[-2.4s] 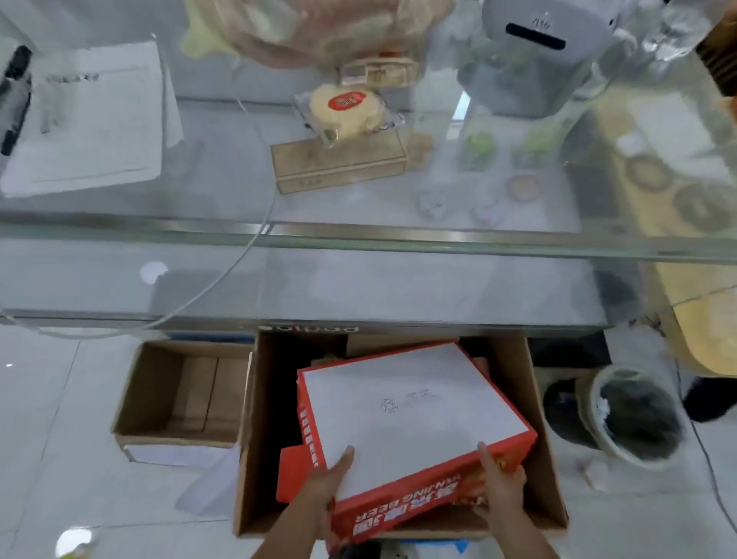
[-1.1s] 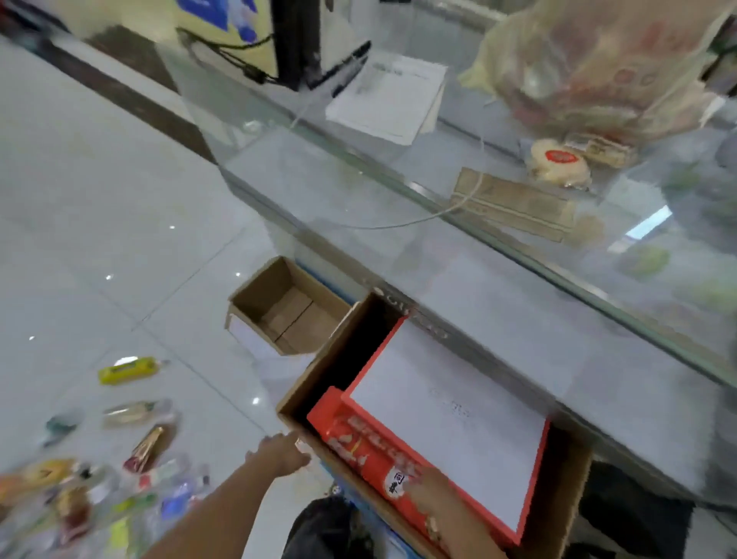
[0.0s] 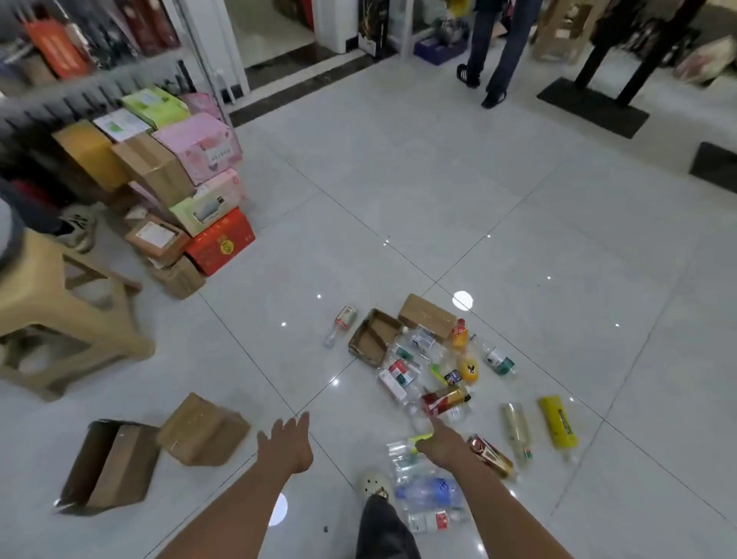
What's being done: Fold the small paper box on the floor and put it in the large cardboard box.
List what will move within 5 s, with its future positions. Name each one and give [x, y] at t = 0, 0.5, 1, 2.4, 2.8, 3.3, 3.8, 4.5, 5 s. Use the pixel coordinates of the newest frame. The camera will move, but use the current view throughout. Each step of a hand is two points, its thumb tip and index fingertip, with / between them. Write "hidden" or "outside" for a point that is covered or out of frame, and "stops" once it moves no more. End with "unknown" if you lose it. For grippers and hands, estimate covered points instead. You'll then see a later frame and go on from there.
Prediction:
small open cardboard box with dark side: [375, 338] [375, 338] [366, 339] [332, 331] [323, 339] [323, 338] [360, 357] outside hidden
small flat taped cardboard box: [427, 316] [427, 316] [427, 316] [372, 332] [360, 334] [364, 339] [402, 367] outside hidden
left hand: [295, 449]/[303, 406] [345, 356]/[356, 338] [346, 353]/[349, 352] [327, 348]/[332, 347] [324, 359]/[326, 356] [332, 357]/[335, 352] [359, 358]/[357, 364] outside unknown
right hand: [417, 445]/[428, 412] [369, 353]/[375, 341] [371, 349]/[372, 339] [366, 343]/[386, 337] [371, 336]/[373, 333] [355, 361]/[358, 355] [421, 337]/[411, 352] outside unknown

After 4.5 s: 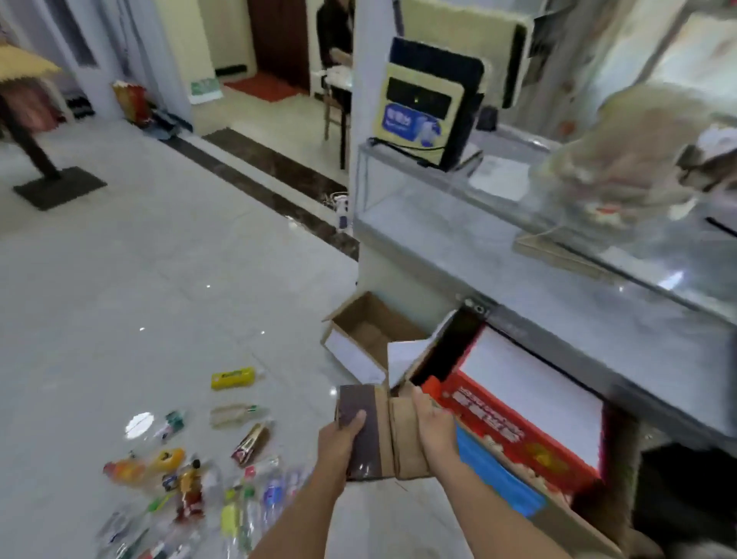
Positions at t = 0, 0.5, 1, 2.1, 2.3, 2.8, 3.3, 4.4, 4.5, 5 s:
small open cardboard box with dark side: [365, 432] [524, 422] [471, 336] [475, 341] [469, 333] [460, 339] [459, 343] [452, 340] [450, 340] hidden
small flat taped cardboard box: [410, 436] [586, 466] [512, 334] [486, 322] [486, 321] [473, 322] [476, 334] [476, 338] [476, 338] hidden
left hand: [367, 419]/[366, 426] [528, 415]/[520, 401] [473, 337]/[470, 329] [484, 350]/[480, 351] [475, 340]/[472, 337] [461, 342]/[459, 341] [459, 342]/[454, 339] [451, 360]/[441, 350] [443, 363]/[431, 352] [330, 458]/[300, 445]
right hand: [414, 387]/[408, 416] [611, 418]/[591, 446] [530, 306]/[520, 327] [511, 305]/[502, 321] [511, 307]/[503, 320] [502, 309]/[486, 321] [492, 324]/[482, 341] [465, 350]/[465, 350] [464, 353]/[460, 351] [344, 401]/[336, 398]

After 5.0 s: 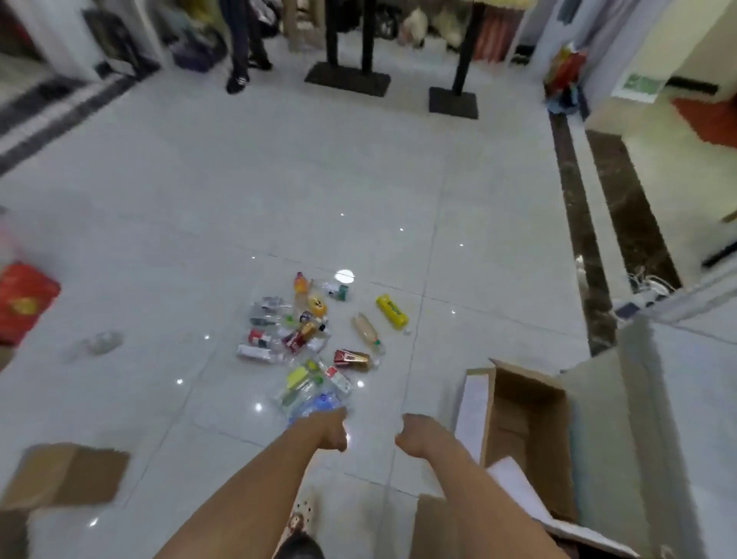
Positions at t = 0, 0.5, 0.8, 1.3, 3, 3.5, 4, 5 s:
long open cardboard box: hidden outside outside outside [25, 511] [27, 515] [12, 531] [91, 364]
bulky taped cardboard box: [64, 476] [64, 476] [64, 476] [64, 476] [82, 451] [98, 449] [93, 460] [259, 385]
left hand: [341, 448]/[344, 407] [97, 472]/[91, 438] outside outside [62, 486]/[69, 488] [64, 491]/[67, 491] [56, 507]/[58, 510] [105, 432]/[138, 426]
right hand: [402, 434]/[404, 422] [196, 396]/[206, 390] [90, 421]/[103, 412] outside [61, 410]/[60, 441] [98, 453]/[108, 457] [91, 425]/[116, 439] [196, 370]/[217, 387]

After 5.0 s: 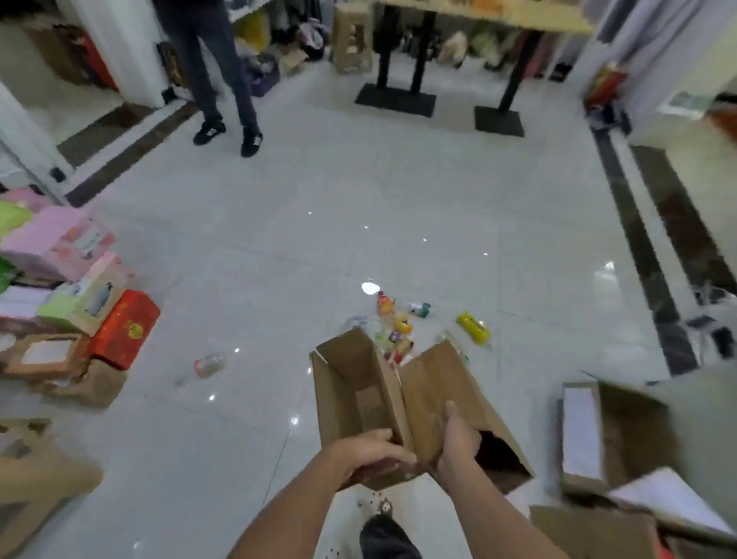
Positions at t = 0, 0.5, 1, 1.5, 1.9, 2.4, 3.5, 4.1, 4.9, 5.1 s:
long open cardboard box: [359, 398] [689, 542] outside outside outside outside outside stops
bulky taped cardboard box: [461, 409] outside outside outside outside outside outside outside outside outside
left hand: [421, 459]/[409, 452] outside outside outside outside outside outside outside outside outside
right hand: [442, 399]/[445, 414] outside outside outside outside outside outside outside outside outside

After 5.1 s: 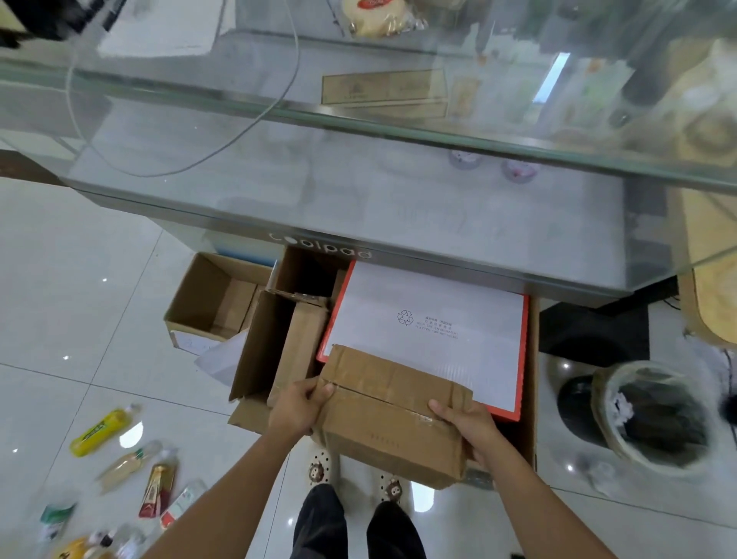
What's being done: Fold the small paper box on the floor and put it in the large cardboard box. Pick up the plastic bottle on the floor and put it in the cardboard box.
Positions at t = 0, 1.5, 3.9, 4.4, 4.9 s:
bulky taped cardboard box: [394, 415] [385, 320] hidden hidden hidden
bottle with red and gold label: [158, 486] [158, 486] hidden hidden [130, 356]
pale beige plastic bottle: [127, 466] [127, 466] [128, 466] [122, 444] [148, 353]
left hand: [331, 380]/[332, 384] [288, 423]/[289, 401] unknown
right hand: [424, 404]/[432, 399] [356, 442]/[364, 452] [156, 466]/[162, 444] [151, 430]/[150, 432] [165, 348]/[165, 349]

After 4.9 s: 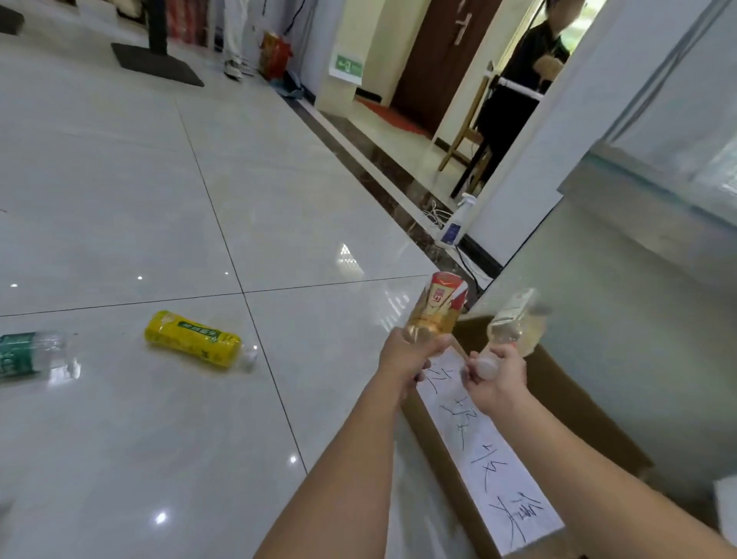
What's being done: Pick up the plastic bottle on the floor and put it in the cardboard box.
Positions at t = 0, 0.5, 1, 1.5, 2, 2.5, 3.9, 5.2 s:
cardboard box with handwritten sign: [518, 432] [518, 432] [510, 405] [468, 387] [419, 374] stops
bottle with red and gold label: [439, 307] [529, 369] [460, 362] [401, 355] [401, 355] [401, 355] hidden hidden
pale beige plastic bottle: [515, 326] [575, 427] [572, 435] [495, 429] [466, 418] [437, 405] hidden hidden
clear bottle with red and pale green label: hidden hidden hidden hidden hidden hidden [113, 513] [422, 289]
clear bottle with blue label: hidden hidden hidden hidden hidden hidden outside [438, 332]
left hand: [448, 334]/[423, 336] [520, 395]/[496, 359] [526, 407]/[497, 407] [445, 399]/[446, 383] [335, 390]/[344, 327] [124, 520]/[135, 450] outside [410, 321]/[384, 310]
right hand: [479, 348]/[471, 349] [556, 425]/[545, 435] [554, 443]/[547, 454] [495, 434]/[485, 433] [416, 339]/[430, 328] [217, 453]/[213, 426] outside [439, 318]/[436, 359]

